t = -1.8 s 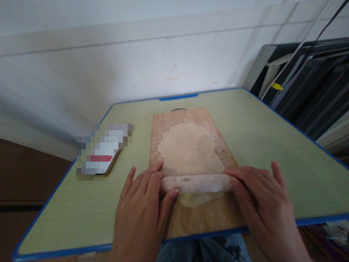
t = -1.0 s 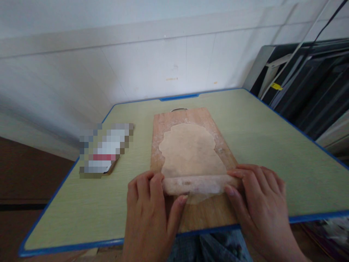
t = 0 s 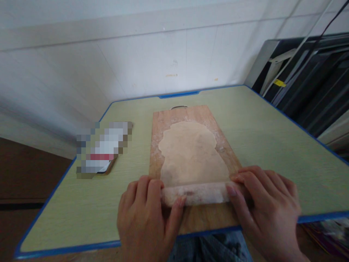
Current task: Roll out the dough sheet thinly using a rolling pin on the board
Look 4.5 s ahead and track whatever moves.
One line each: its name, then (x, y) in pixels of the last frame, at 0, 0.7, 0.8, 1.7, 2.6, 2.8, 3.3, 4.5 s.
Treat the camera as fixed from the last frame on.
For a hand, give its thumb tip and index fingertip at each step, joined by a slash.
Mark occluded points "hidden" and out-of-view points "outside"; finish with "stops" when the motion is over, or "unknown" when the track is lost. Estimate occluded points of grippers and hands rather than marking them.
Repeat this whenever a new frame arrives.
wooden rolling pin: (196, 194) (198, 195) (197, 183) (198, 175) (198, 181) (200, 180) (197, 184) (199, 184)
left hand: (177, 194)/(166, 195) (173, 205)/(167, 192) (172, 192)/(166, 182) (187, 203)/(170, 170) (183, 197)/(173, 175) (181, 173)/(173, 156) (166, 159)/(167, 151) (172, 169)/(170, 148)
right hand: (228, 185)/(232, 188) (230, 197)/(224, 181) (232, 182)/(224, 170) (217, 196)/(221, 166) (230, 184)/(221, 163) (219, 157)/(213, 151) (217, 156)/(208, 143) (210, 158)/(203, 143)

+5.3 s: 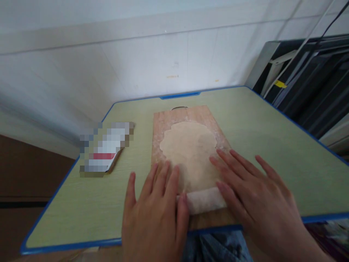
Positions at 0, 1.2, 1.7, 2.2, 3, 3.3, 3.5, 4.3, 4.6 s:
wooden rolling pin: (201, 201) (201, 215) (201, 201) (202, 176) (201, 195) (200, 191) (201, 182) (199, 194) (200, 195)
left hand: (180, 193)/(181, 168) (195, 232)/(190, 191) (186, 200)/(179, 170) (190, 158)/(181, 144) (190, 194)/(183, 165) (189, 187)/(182, 162) (189, 170)/(180, 152) (195, 187)/(183, 156) (195, 189)/(185, 156)
right hand: (221, 182)/(209, 161) (231, 212)/(216, 184) (230, 188)/(216, 171) (215, 152)/(209, 139) (226, 175)/(211, 159) (223, 168)/(210, 155) (216, 156)/(207, 143) (222, 174)/(205, 156) (219, 171)/(202, 155)

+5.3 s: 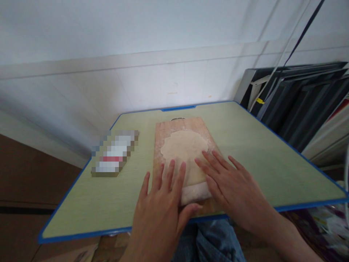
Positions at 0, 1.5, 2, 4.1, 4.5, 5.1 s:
wooden rolling pin: (194, 193) (196, 183) (196, 190) (188, 155) (197, 152) (196, 154)
left hand: (194, 187)/(183, 158) (185, 183)/(177, 162) (193, 195)/(181, 167) unknown
right hand: (205, 169)/(193, 156) (210, 162)/(200, 150) (215, 169)/(202, 154) (208, 176)/(191, 148) (206, 169)/(201, 146) (206, 175)/(199, 148)

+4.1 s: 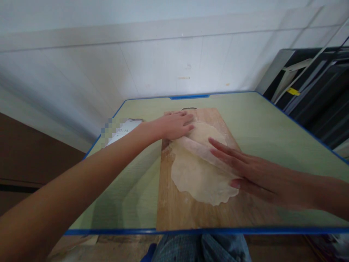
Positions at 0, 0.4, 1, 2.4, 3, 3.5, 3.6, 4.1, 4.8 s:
wooden rolling pin: (204, 153) (210, 149) (209, 152) (203, 154) (201, 156) (200, 154) (200, 154) (198, 156) (193, 159)
right hand: (228, 181)/(210, 146) (225, 172)/(216, 142) (224, 179)/(215, 146) (222, 180)/(203, 151) (225, 182)/(203, 153) (228, 186)/(202, 155) (229, 186)/(202, 155) (229, 193)/(199, 158) (207, 198)/(190, 169)

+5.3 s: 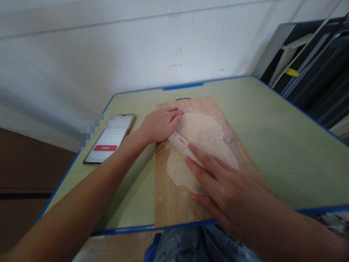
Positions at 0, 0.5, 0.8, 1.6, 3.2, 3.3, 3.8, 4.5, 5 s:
wooden rolling pin: (189, 151) (206, 141) (196, 145) (188, 151) (193, 153) (199, 152) (194, 155) (197, 154) (187, 158)
left hand: (182, 115)/(183, 114) (203, 107)/(197, 109) (194, 114)/(193, 113) (183, 118)/(183, 115) (188, 119)/(188, 113) (196, 117)/(195, 110) (192, 121)/(192, 110) (198, 121)/(196, 108) (186, 127)/(186, 115)
right hand: (197, 188)/(183, 163) (217, 161)/(205, 136) (212, 172)/(192, 144) (207, 181)/(187, 152) (208, 184)/(188, 154) (214, 179)/(196, 149) (213, 183)/(191, 154) (215, 179)/(195, 150) (214, 185)/(187, 158)

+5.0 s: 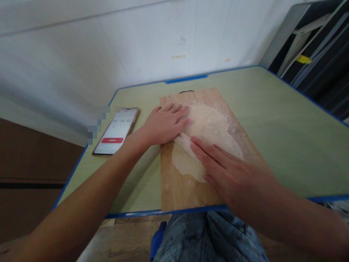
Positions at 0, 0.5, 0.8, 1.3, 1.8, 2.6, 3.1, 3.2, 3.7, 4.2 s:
wooden rolling pin: (191, 149) (189, 149) (203, 145) (203, 145) (196, 149) (205, 146) (200, 147) (204, 146) (197, 147) (191, 151)
left hand: (189, 119)/(189, 108) (187, 122)/(187, 111) (205, 111)/(199, 104) (205, 111)/(199, 107) (196, 115)/(194, 108) (210, 113)/(206, 103) (205, 114)/(203, 106) (210, 114)/(207, 105) (199, 115)/(198, 109) (192, 120)/(193, 111)
right hand: (218, 174)/(191, 149) (217, 170)/(189, 147) (213, 168)/(198, 141) (211, 166)/(204, 136) (201, 174)/(194, 140) (206, 169)/(203, 134) (197, 177)/(197, 138) (202, 173)/(201, 135) (193, 177)/(192, 138) (183, 183)/(185, 142)

